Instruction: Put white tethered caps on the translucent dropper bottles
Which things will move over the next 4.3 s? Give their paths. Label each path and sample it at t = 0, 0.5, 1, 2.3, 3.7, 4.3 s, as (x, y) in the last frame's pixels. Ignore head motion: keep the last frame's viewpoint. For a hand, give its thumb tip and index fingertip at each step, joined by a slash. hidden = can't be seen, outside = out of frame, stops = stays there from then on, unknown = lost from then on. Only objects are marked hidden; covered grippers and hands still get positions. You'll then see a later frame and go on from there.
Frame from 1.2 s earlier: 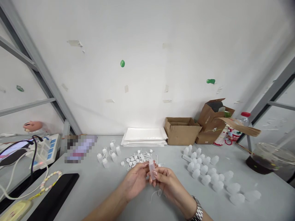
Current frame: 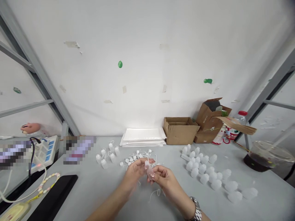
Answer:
thin white cap tether: (147, 158) (149, 158) (143, 163) (145, 161) (146, 160) (146, 163)
left hand: (147, 164)/(151, 162) (150, 166)/(151, 159) (150, 165)/(153, 155) (146, 164)/(153, 158) stops
right hand: (150, 174)/(150, 176) (150, 173)/(151, 171) (149, 172)/(150, 170) (147, 174)/(150, 174) (149, 170)/(148, 173) (150, 173)/(152, 174)

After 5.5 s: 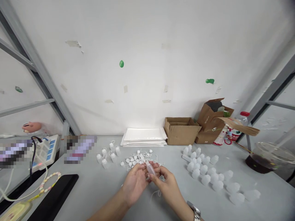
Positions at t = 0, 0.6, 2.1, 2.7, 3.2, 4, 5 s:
thin white cap tether: (147, 163) (145, 166) (145, 153) (146, 153) (147, 155) (147, 166) (149, 157)
left hand: (146, 165)/(153, 163) (145, 167)/(148, 168) (145, 159)/(145, 153) (148, 164)/(146, 161) (149, 163)/(146, 163) (151, 167)/(147, 166) (143, 158)/(149, 160)
right hand: (149, 173)/(150, 177) (149, 177)/(150, 178) (153, 169)/(149, 171) (152, 169)/(150, 173) (151, 171)/(150, 175) (152, 175)/(152, 178) (152, 170)/(149, 173)

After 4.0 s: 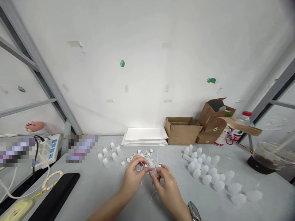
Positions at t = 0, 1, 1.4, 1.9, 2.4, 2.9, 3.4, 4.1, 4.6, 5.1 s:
translucent dropper bottle: (153, 171) (153, 164) (151, 171) (151, 169) (160, 159) (156, 161) (156, 161) (149, 169) (150, 170) (152, 166)
thin white cap tether: (148, 166) (150, 156) (147, 160) (150, 157) (160, 148) (155, 149) (156, 149) (145, 161) stops
white bottle cap: hidden hidden hidden hidden hidden (134, 167) (135, 166) (144, 161) (145, 162) (147, 161)
left hand: (151, 167)/(148, 165) (144, 157)/(149, 159) (150, 161)/(153, 164) (143, 155)/(155, 159) (142, 161)/(139, 161) (135, 172)/(133, 170) (132, 168)/(134, 168) (144, 160)/(146, 159) (148, 163)/(147, 162) (148, 162)/(148, 160)
right hand: (153, 174)/(153, 178) (152, 170)/(150, 172) (150, 175)/(150, 179) (153, 170)/(148, 180) (162, 160)/(155, 165) (158, 163)/(153, 169) (155, 165)/(153, 165) (152, 174)/(151, 171) (155, 175)/(151, 174) (155, 164)/(154, 169)

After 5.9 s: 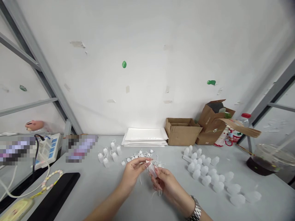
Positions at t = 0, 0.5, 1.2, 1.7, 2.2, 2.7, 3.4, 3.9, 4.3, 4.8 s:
translucent dropper bottle: (152, 170) (150, 174) (151, 168) (152, 166) (152, 167) (153, 167) (153, 166) (111, 174) (95, 167) (99, 165)
thin white cap tether: (148, 161) (144, 166) (143, 159) (145, 159) (145, 160) (146, 162) hidden hidden hidden hidden
white bottle cap: (147, 161) (144, 171) (146, 164) (149, 162) (148, 163) (149, 164) (150, 162) (111, 172) (95, 165) (99, 163)
left hand: (149, 164)/(150, 159) (147, 161)/(147, 165) (139, 153)/(141, 153) (143, 156)/(149, 158) (144, 157)/(149, 159) (145, 158)/(149, 159) (144, 156)/(149, 154) (115, 174)/(116, 170) (100, 166)/(98, 166) (103, 166)/(100, 164)
right hand: (155, 167)/(152, 176) (151, 175)/(151, 177) (153, 170)/(153, 175) (155, 167)/(154, 173) (155, 168)/(154, 173) (156, 169)/(154, 171) (157, 164)/(155, 175) (154, 168)/(148, 168) (151, 171)/(146, 171) (150, 173)/(146, 173)

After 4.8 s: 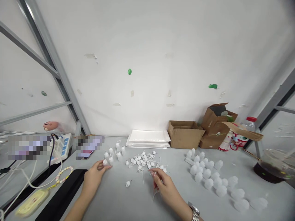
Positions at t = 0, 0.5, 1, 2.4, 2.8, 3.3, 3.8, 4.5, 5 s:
translucent dropper bottle: (105, 163) (108, 162) (111, 160) stops
white bottle cap: (105, 161) (108, 161) (111, 159) stops
translucent dropper bottle: (199, 177) (199, 177) (199, 177) (199, 177) (198, 178) (198, 177) (182, 173) (161, 158) (162, 157)
thin white cap tether: hidden hidden hidden hidden hidden hidden hidden (152, 165) (140, 153)
left hand: (109, 164)/(106, 162) (112, 164)/(109, 163) (114, 163)/(112, 162) (135, 176)/(134, 170) (143, 155)/(143, 155) (145, 166)/(151, 163) (153, 172)/(153, 169) (155, 168)/(159, 170) (140, 155)/(141, 155)
right hand: (152, 172)/(148, 173) (152, 173)/(148, 174) (151, 173)/(148, 175) (155, 172)/(153, 168) (201, 173)/(205, 176) (199, 176)/(201, 178) (189, 173)/(186, 175) (160, 157)/(159, 159) (163, 160)/(161, 158)

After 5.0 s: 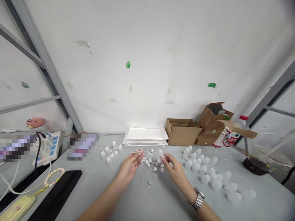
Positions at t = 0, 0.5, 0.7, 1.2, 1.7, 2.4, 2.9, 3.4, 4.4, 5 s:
translucent dropper bottle: (162, 155) (157, 163) (156, 165) (154, 167) (156, 166) (154, 166) (157, 168) (157, 168) (156, 169) (155, 170)
thin white cap tether: (139, 151) (144, 153) (142, 155) (146, 159) (151, 160) (151, 158) (152, 160) stops
left hand: (139, 153)/(140, 154) (142, 156)/(144, 154) (141, 153)/(143, 152) (149, 160)/(150, 159) (151, 159)/(156, 158) (153, 165)/(157, 157) (152, 163)/(157, 158) (153, 165)/(158, 159) (151, 164)/(158, 160) (150, 163)/(157, 162)
right hand: (162, 158)/(160, 156) (157, 165)/(156, 165) (155, 169)/(155, 165) (153, 171)/(152, 171) (153, 171)/(156, 171) (152, 170)/(151, 170) (155, 170)/(156, 172) (156, 171)/(155, 173) (154, 170)/(153, 174) (157, 170)/(154, 179)

